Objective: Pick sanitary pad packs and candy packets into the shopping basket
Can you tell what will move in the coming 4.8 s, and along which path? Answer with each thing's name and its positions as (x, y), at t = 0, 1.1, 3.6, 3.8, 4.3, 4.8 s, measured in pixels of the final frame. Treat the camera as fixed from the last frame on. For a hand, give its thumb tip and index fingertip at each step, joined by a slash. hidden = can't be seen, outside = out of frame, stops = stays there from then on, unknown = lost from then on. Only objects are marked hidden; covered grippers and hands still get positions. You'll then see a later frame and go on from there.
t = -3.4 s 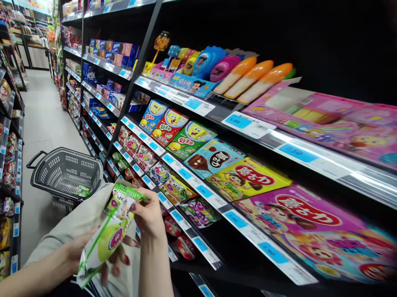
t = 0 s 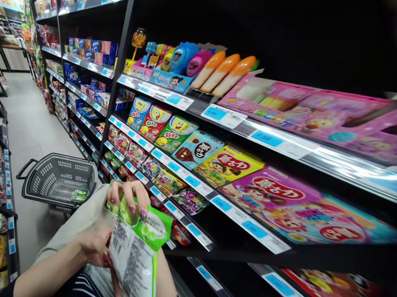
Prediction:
green QQ candy packet: (136, 246) (106, 222) (80, 196) stops
green QQ candy packet: hidden hidden (121, 200) (117, 204) (114, 227) (127, 221)
left hand: (112, 262)/(136, 251) (100, 248)/(108, 232) (96, 188)/(114, 196) (103, 210)/(125, 207) (97, 205)/(133, 236) (123, 241)/(129, 226)
right hand: (143, 215)/(128, 206) (108, 192)/(105, 196) (133, 184)/(131, 188) (125, 182)/(122, 185) (129, 199)/(131, 200) unknown

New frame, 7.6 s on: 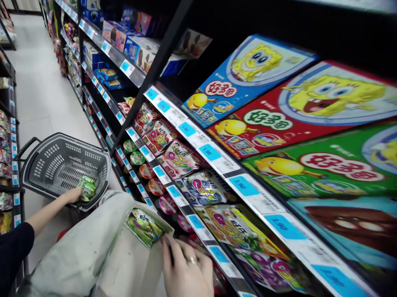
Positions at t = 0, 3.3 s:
green QQ candy packet: (87, 189) outside
cardboard candy display box: (138, 252) outside

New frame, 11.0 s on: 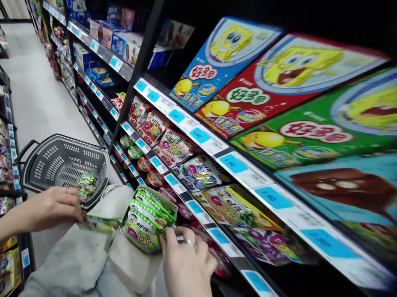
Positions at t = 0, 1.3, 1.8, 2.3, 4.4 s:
cardboard candy display box: (143, 235) (153, 217) (153, 217) (143, 237) (142, 244)

